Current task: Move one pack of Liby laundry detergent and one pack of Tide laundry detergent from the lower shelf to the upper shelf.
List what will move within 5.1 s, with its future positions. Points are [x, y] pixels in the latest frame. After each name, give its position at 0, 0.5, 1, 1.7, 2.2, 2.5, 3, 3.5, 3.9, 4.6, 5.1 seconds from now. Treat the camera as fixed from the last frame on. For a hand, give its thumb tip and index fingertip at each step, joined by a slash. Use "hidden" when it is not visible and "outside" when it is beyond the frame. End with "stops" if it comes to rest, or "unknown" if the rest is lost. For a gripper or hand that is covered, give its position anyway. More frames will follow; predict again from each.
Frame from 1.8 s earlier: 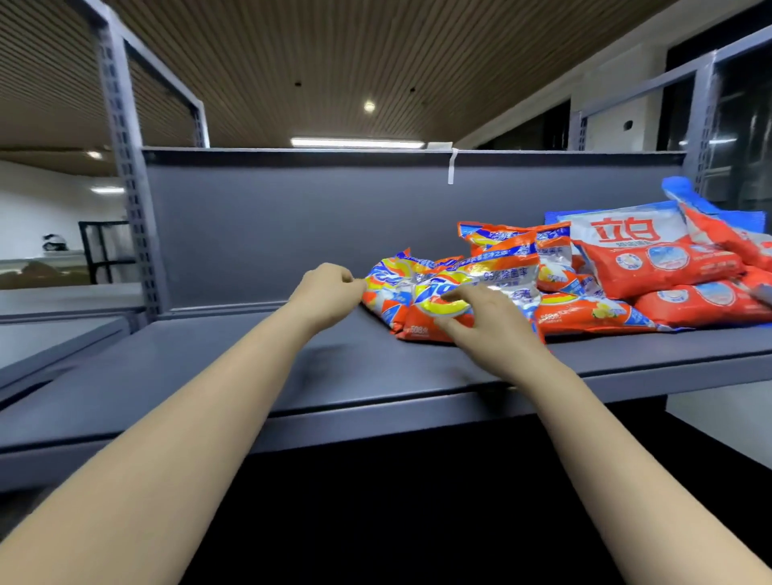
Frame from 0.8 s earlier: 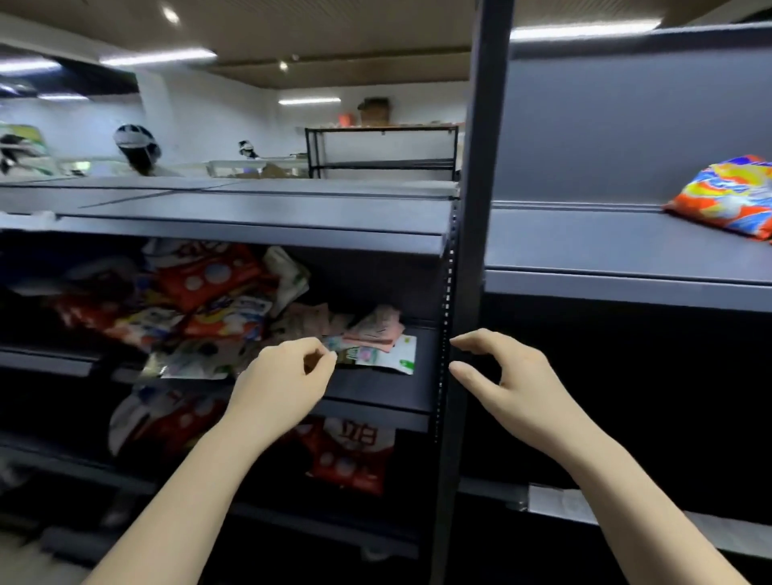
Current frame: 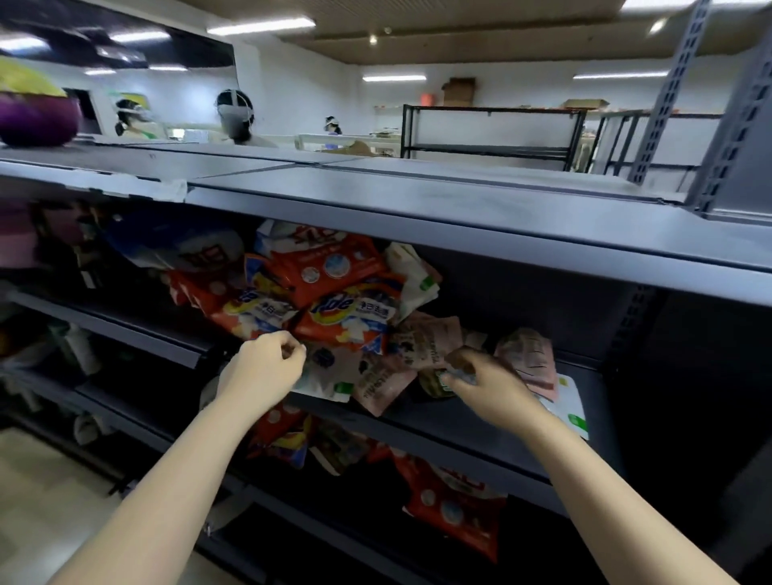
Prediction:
red, white and blue Liby detergent bag: [320, 259] [320, 259] [320, 259] [318, 271] [312, 270] [317, 284] [391, 337] [605, 432] outside outside outside
orange Tide detergent bag: [350, 314] [350, 314] [350, 314] [343, 316] [403, 311] [443, 333] [505, 440] hidden hidden hidden hidden
left hand: [302, 340]/[301, 352] [271, 304]/[270, 312] [281, 250]/[288, 252] [280, 242]/[286, 250] [263, 237]/[267, 244] [273, 246]/[280, 268] [327, 288]/[344, 327] [512, 350]/[526, 428] outside unknown
right hand: [442, 371]/[447, 350] [381, 337]/[381, 323] [356, 312]/[365, 320] [362, 300]/[371, 298] [425, 305]/[443, 306] [473, 335]/[470, 342] [578, 481]/[571, 505] unknown

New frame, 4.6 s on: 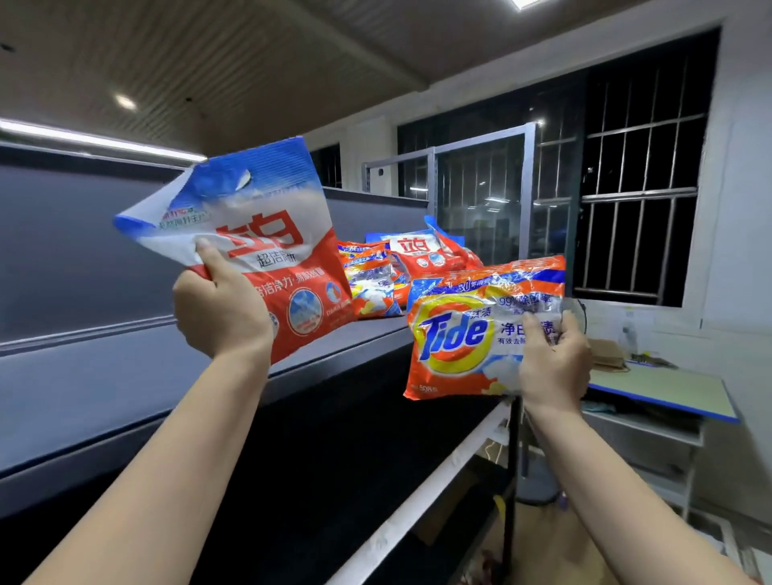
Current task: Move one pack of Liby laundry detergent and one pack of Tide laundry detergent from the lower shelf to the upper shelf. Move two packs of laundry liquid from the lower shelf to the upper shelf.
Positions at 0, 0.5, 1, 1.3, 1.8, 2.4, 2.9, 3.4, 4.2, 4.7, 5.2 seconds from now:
red, white and blue Liby detergent bag: [259, 253] [273, 208] [313, 197] [352, 188] [382, 239] [387, 247] [391, 242] stops
orange Tide detergent bag: [482, 332] [434, 250] [364, 241] [363, 248] stops
left hand: [187, 236]/[221, 269] [257, 192]/[262, 223] [329, 186]/[312, 207] [354, 180]/[353, 191] [406, 229]/[375, 213] [401, 235]/[390, 233] [400, 247]/[394, 252] [296, 336]/[286, 354] unknown
right hand: [532, 313]/[537, 338] [469, 241]/[472, 251] [382, 235]/[397, 230] [402, 243]/[396, 250] [432, 258]/[428, 250] [434, 255]/[428, 249] [421, 271]/[415, 263] [375, 340]/[363, 329] outside outside unknown

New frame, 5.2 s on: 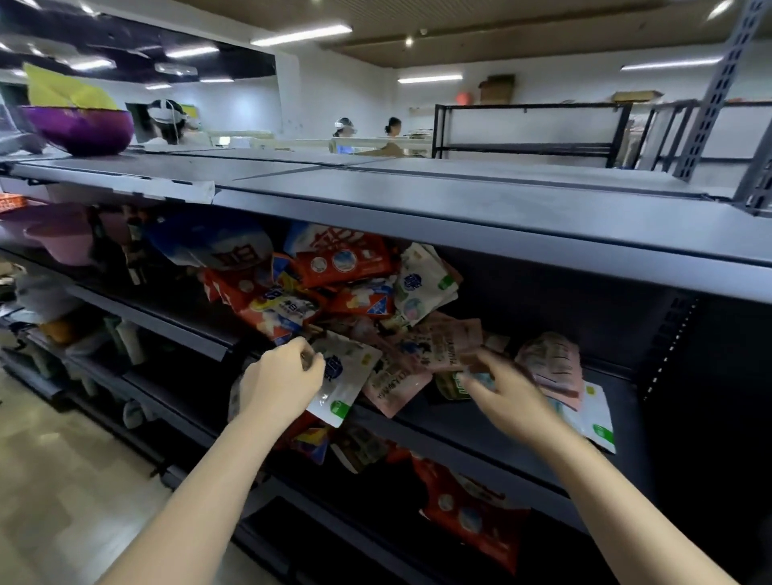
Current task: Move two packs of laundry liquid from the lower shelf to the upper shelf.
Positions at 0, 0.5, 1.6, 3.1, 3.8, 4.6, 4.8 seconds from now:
white and green laundry pouch: [338, 374] [324, 371] [381, 334] outside outside outside outside
pink laundry pouch: [393, 379] [391, 380] [454, 358] hidden outside outside outside
left hand: [317, 348]/[313, 359] [326, 365]/[328, 360] [366, 304]/[362, 312] outside outside outside outside
right hand: [458, 372]/[452, 348] [386, 375]/[411, 369] [466, 335]/[466, 338] unknown

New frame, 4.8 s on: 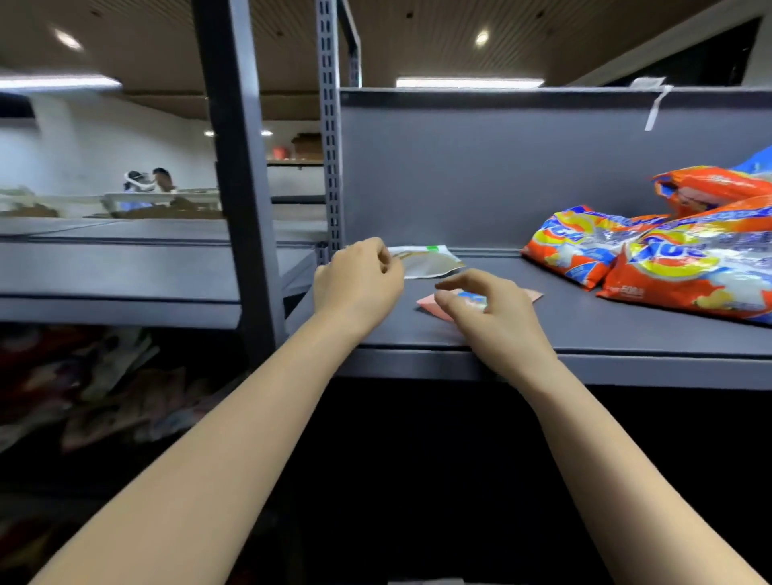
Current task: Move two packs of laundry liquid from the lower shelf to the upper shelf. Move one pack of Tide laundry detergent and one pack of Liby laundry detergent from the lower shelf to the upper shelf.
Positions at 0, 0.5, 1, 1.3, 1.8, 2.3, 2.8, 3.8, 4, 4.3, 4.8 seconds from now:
red, white and blue Liby detergent bag: [10, 337] [10, 337] [10, 337] [10, 337] [10, 337] [10, 337] [13, 332] outside outside outside outside
left hand: [391, 254]/[389, 263] [198, 375]/[202, 384] outside outside outside outside outside outside outside outside outside
right hand: [440, 290]/[432, 286] [249, 379]/[242, 380] [39, 456]/[52, 448] outside outside outside/[26, 351] [16, 329]/[58, 318] outside/[7, 337] outside/[22, 350] outside outside

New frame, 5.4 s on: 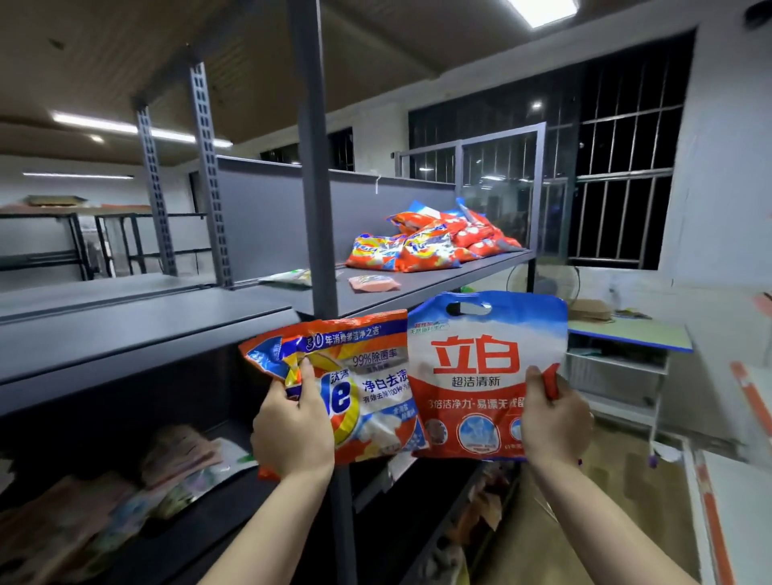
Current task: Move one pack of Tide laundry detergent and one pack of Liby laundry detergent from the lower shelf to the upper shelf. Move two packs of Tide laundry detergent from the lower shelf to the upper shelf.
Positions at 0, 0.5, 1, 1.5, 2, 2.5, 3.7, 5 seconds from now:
orange Tide detergent bag: [344, 388] [440, 288] [426, 233] [401, 210] [393, 230] stops
red, white and blue Liby detergent bag: [485, 376] [566, 317] [544, 268] [520, 239] [484, 205] [442, 211] stops
left hand: [297, 359]/[309, 393] [410, 263]/[413, 282] [408, 217]/[405, 232] [391, 196]/[382, 208] [409, 214]/[395, 224] [420, 220]/[400, 217] [456, 253]/[450, 255] [197, 554]/[203, 577]
right hand: [538, 362]/[525, 388] [613, 311]/[602, 330] [578, 264]/[571, 280] [545, 236]/[542, 245] [508, 207]/[503, 214] [454, 215]/[454, 210] [475, 258]/[469, 253] [300, 455]/[280, 452]

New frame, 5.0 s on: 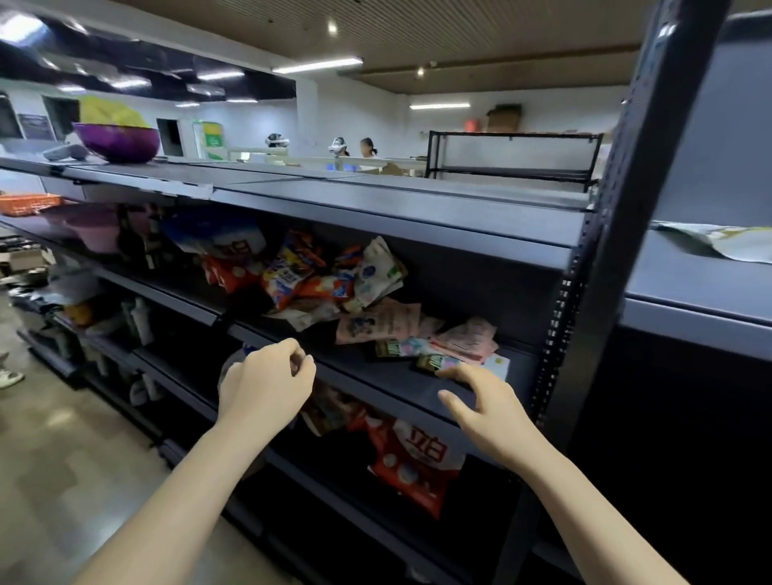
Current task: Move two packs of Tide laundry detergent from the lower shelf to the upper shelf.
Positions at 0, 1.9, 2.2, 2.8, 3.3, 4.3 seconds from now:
orange Tide detergent bag: [289, 271] [289, 286] [281, 276] [295, 281] [334, 321] outside
orange Tide detergent bag: [332, 280] [291, 265] [281, 255] [262, 270] [295, 328] hidden
left hand: [306, 348]/[303, 364] [286, 280]/[291, 277] [271, 258]/[271, 259] [288, 253]/[296, 255] [349, 281]/[356, 298] outside
right hand: [439, 388]/[432, 371] [323, 279]/[335, 281] [328, 274]/[339, 272] [348, 298]/[348, 314] [437, 406]/[410, 434] unknown

